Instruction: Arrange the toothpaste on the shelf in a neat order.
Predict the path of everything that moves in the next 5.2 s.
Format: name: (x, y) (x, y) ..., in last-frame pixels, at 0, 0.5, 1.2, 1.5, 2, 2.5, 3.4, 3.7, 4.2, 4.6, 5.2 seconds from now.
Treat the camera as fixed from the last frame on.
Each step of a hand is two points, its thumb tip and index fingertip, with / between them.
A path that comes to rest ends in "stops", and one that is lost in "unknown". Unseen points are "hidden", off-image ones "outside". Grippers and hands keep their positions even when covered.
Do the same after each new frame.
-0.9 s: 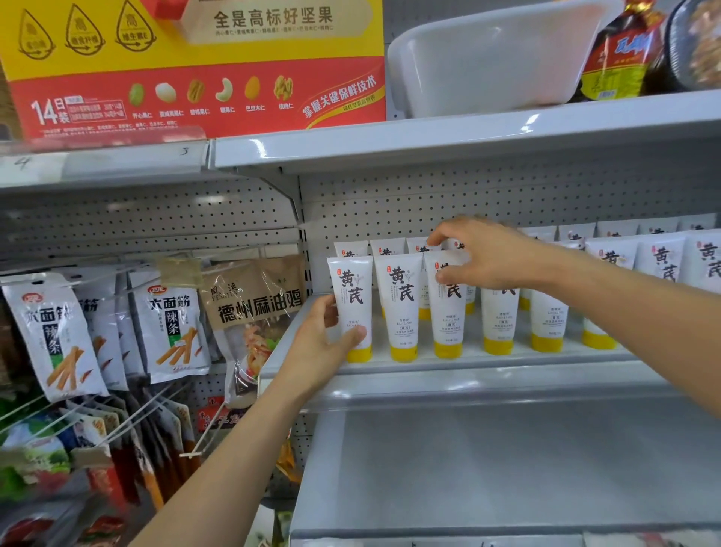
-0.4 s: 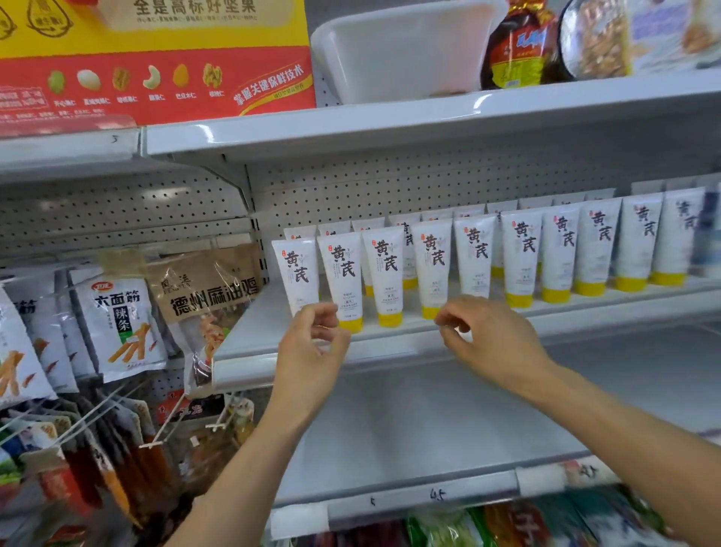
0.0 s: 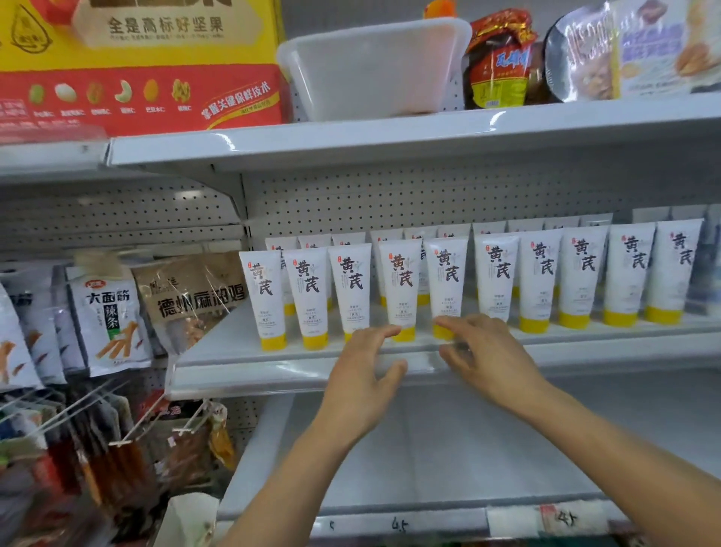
left hand: (402, 360)/(401, 325) (429, 351)/(420, 313) (425, 353)/(419, 313) (437, 359)/(419, 312) (546, 347)/(518, 316) (540, 338)/(512, 311) (653, 359)/(613, 320) (682, 344)/(642, 315) (705, 334)/(645, 306) (692, 337)/(646, 314) (624, 331)/(586, 324)
right hand: (441, 346)/(436, 316) (431, 350)/(425, 316) (433, 353)/(424, 315) (452, 355)/(437, 318) (552, 352)/(537, 318) (543, 351)/(521, 306) (671, 358)/(648, 324) (688, 344)/(666, 313) (678, 338)/(655, 300) (690, 334)/(664, 300) (636, 329)/(611, 302)

